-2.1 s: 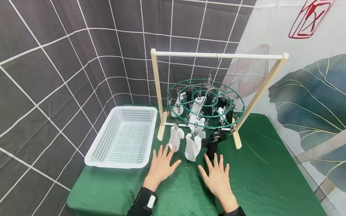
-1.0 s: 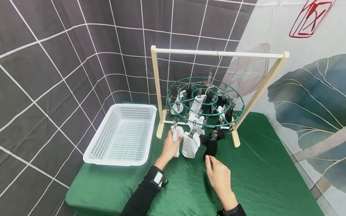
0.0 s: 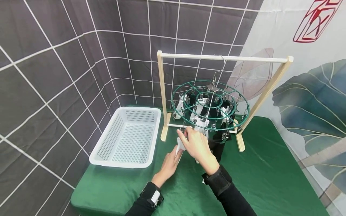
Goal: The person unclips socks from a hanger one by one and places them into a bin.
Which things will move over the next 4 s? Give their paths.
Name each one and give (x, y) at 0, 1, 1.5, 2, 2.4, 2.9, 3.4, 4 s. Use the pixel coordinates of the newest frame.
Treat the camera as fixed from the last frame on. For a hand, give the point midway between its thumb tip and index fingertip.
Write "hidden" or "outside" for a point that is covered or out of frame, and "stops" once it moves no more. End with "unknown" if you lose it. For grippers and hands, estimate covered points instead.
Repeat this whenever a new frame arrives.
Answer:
white sock: (180, 147) (181, 148) (181, 146) (181, 145) (180, 146) (166, 131) (151, 129) (145, 135)
left hand: (184, 150) (182, 153) (180, 151) (181, 151) (179, 152) (165, 135) (151, 128) (141, 141)
right hand: (184, 135) (190, 136) (192, 138) (193, 138) (195, 137) stops

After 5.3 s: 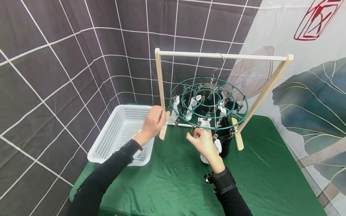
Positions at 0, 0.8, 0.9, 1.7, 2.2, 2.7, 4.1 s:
white sock: (205, 157) (205, 157) (205, 157) (205, 157) (191, 156) (186, 152) (186, 155)
left hand: (167, 111) (191, 116) (189, 117) (184, 115) (178, 112) (175, 108) (190, 150)
right hand: (194, 137) (193, 139) (193, 139) (204, 141) (210, 142) (206, 141) (207, 140)

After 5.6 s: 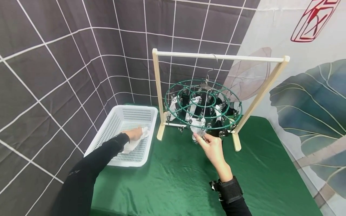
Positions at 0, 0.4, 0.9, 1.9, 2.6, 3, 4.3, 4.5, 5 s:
black sock: (224, 146) (224, 146) (224, 146) (224, 146) (224, 146) (193, 154) (180, 153) (179, 152) (175, 150)
left hand: (141, 131) (142, 135) (144, 134) (198, 126) (188, 124) (182, 118) (185, 143) (185, 142) (179, 142)

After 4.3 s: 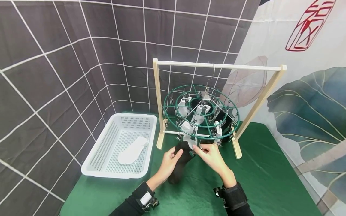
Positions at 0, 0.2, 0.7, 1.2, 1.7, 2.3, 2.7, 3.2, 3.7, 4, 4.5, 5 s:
black sock: (181, 161) (180, 160) (176, 158) (155, 144) (132, 148) stops
left hand: (185, 151) (186, 149) (180, 150) (161, 131) (139, 136) (135, 140) (135, 141) (136, 143) (164, 117) (183, 125) (180, 127) (180, 127)
right hand: (202, 152) (202, 152) (203, 150) (204, 150) (205, 151) (206, 151) (206, 151) (207, 150) (207, 150) (206, 150) (207, 146) (197, 124)

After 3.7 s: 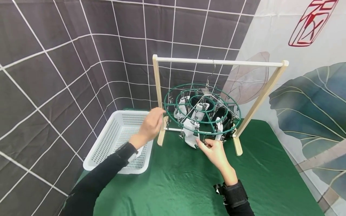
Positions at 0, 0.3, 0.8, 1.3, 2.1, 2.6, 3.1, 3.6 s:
white sock: (191, 132) (191, 132) (191, 132) (191, 132) (191, 132) (192, 143) (184, 145) (167, 137)
left hand: (164, 114) (183, 122) (180, 124) (180, 124) unknown
right hand: (206, 147) (206, 147) (207, 143) (197, 121) (199, 124) (202, 126) stops

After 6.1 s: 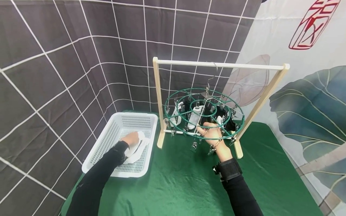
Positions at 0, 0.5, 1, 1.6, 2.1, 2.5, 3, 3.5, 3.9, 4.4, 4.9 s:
left hand: (140, 139) (153, 114) (193, 131) (196, 135) (191, 132) (189, 130) (185, 127) (201, 137) (192, 134) (198, 134) (196, 137)
right hand: (204, 130) (203, 130) (204, 130) (204, 129) (210, 141) (219, 137) (215, 137) (213, 138) (209, 141) (203, 139) (204, 141)

